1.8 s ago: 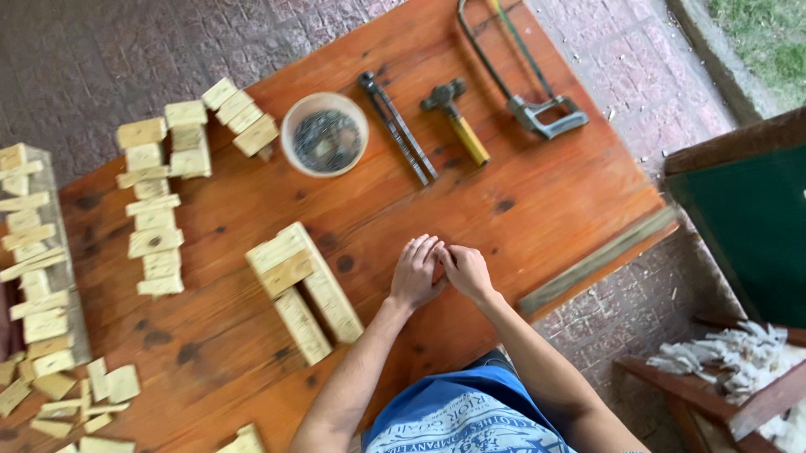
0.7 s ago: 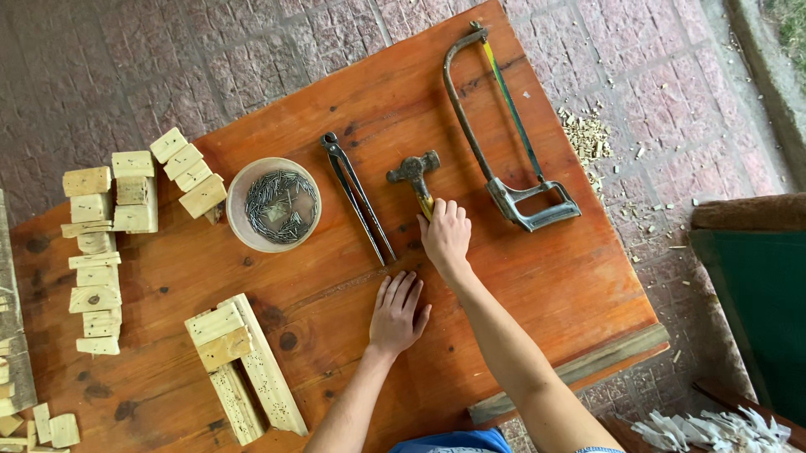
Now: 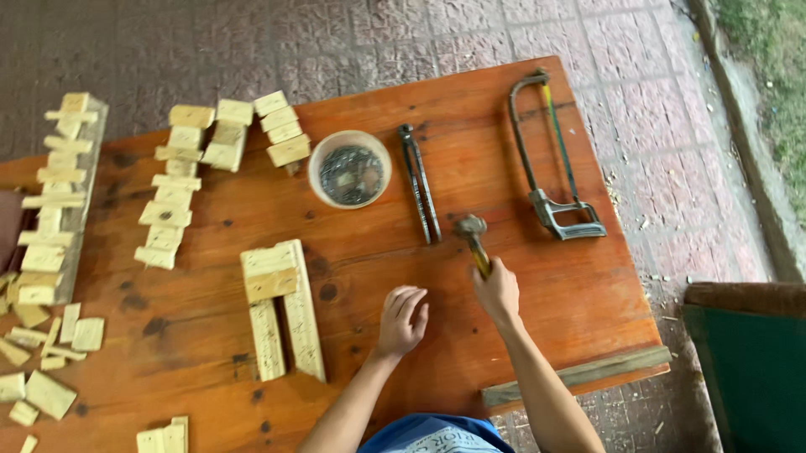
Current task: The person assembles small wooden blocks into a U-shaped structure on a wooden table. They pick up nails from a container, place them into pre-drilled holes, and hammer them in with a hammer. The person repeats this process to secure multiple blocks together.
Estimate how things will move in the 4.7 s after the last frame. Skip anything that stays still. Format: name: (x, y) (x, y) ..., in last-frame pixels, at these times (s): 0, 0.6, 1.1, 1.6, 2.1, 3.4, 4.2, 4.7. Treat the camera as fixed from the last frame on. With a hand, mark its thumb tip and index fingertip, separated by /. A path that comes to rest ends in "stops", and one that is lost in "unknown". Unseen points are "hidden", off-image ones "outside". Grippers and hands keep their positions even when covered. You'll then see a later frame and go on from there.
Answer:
hammer with yellow handle: (477, 249) (351, 352) (335, 349) (317, 305) (308, 299) (308, 301) (308, 301) (310, 294)
left hand: (426, 305)/(427, 290) (265, 321)/(264, 318) (293, 284)/(296, 281) (292, 284)/(292, 281) (288, 284)/(287, 287) (294, 286)/(293, 288) (290, 288)/(288, 289) (290, 295)/(272, 277)
right hand: (474, 270)/(485, 272) (356, 374)/(373, 382) (340, 376)/(356, 380) (326, 326)/(340, 329) (314, 324)/(327, 321) stops

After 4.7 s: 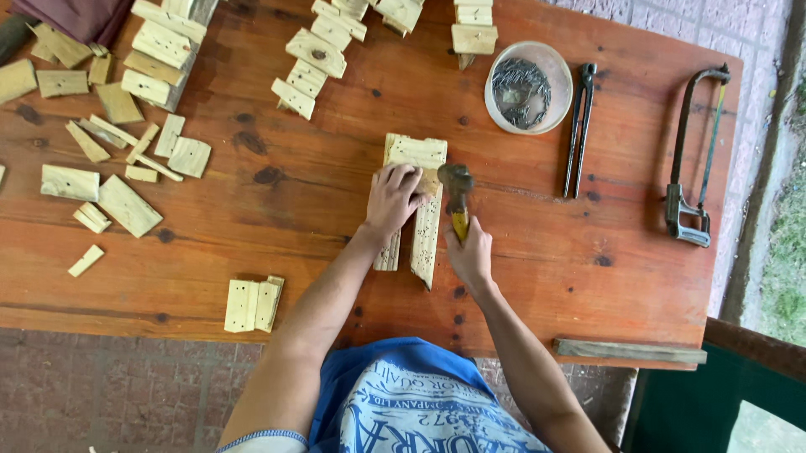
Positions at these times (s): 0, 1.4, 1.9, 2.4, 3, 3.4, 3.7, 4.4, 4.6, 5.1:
hammer with yellow handle: (458, 203) (509, 252) (605, 201) (610, 163) (614, 172) stops
small metal nail: hidden hidden hidden hidden hidden hidden hidden (497, 191) (456, 207) (399, 182)
left hand: (426, 196)/(421, 170) (510, 244)/(521, 218) (548, 245)/(549, 221) (548, 244)/(550, 222) (509, 160)/(507, 142) (508, 158)/(506, 142) (509, 157)/(506, 142) (492, 234)/(489, 240) (443, 252)/(446, 247) (398, 208)/(395, 189)
right hand: (448, 229)/(456, 233) (507, 276)/(507, 266) (596, 222)/(614, 214) (602, 184)/(625, 175) (529, 162)/(530, 159) (522, 116)/(519, 112) (517, 112)/(516, 113) (492, 196)/(492, 188) (457, 215)/(457, 205) (404, 181)/(405, 175)

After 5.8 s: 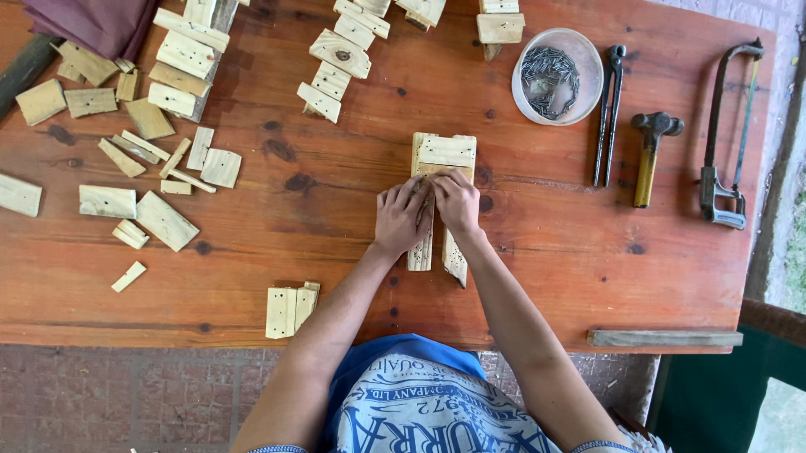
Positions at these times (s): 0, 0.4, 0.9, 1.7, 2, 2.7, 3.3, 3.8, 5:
hammer with yellow handle: (649, 156) (649, 156) (649, 156) (649, 156) (649, 156) (643, 148) (625, 218) (550, 234) (465, 184)
left hand: (429, 207)/(431, 183) (428, 208)/(430, 185) (428, 209)/(429, 187) (518, 228)/(526, 219) (605, 230)/(610, 214) (616, 226)/(615, 207) (600, 225)/(607, 208) (504, 262)/(504, 261) (430, 177)/(431, 176)
right hand: (433, 179)/(431, 181) (433, 178)/(431, 180) (433, 179)/(433, 181) (525, 238)/(522, 244) (604, 239)/(597, 248) (617, 170)/(647, 168) (609, 243)/(615, 237) (533, 259)/(536, 267) (457, 212)/(474, 220)

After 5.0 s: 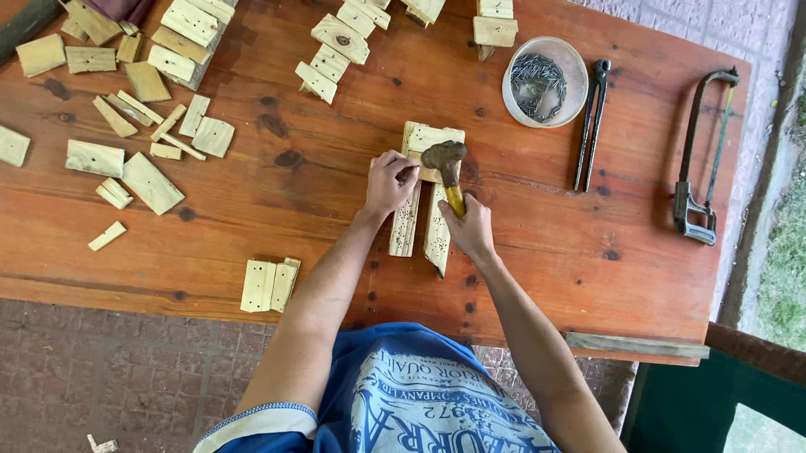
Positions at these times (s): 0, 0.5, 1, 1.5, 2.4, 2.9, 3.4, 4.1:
left hand: (416, 169)/(417, 168) (416, 169)/(416, 169) (415, 170)/(416, 169) (415, 169)/(416, 168) (415, 167)/(416, 166) (415, 169)/(415, 168) (416, 171)/(416, 162) (425, 181)/(413, 151)

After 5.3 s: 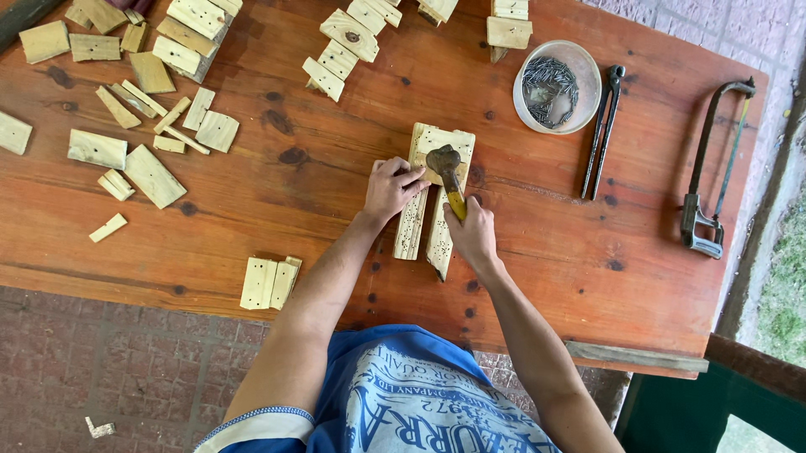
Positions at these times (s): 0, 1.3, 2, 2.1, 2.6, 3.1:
hammer with yellow handle: (451, 181) (467, 227) (466, 234) (469, 237) (556, 228) (640, 187)
left hand: (427, 182)/(423, 171) (429, 207)/(404, 166) (427, 198)/(415, 172) (438, 212)/(433, 199) (524, 257)/(532, 240) (595, 235)/(593, 212)
right hand: (444, 209)/(457, 218) (435, 251)/(464, 255) (443, 253)/(458, 263) (460, 258)/(464, 265) (546, 255)/(554, 244) (623, 214)/(647, 202)

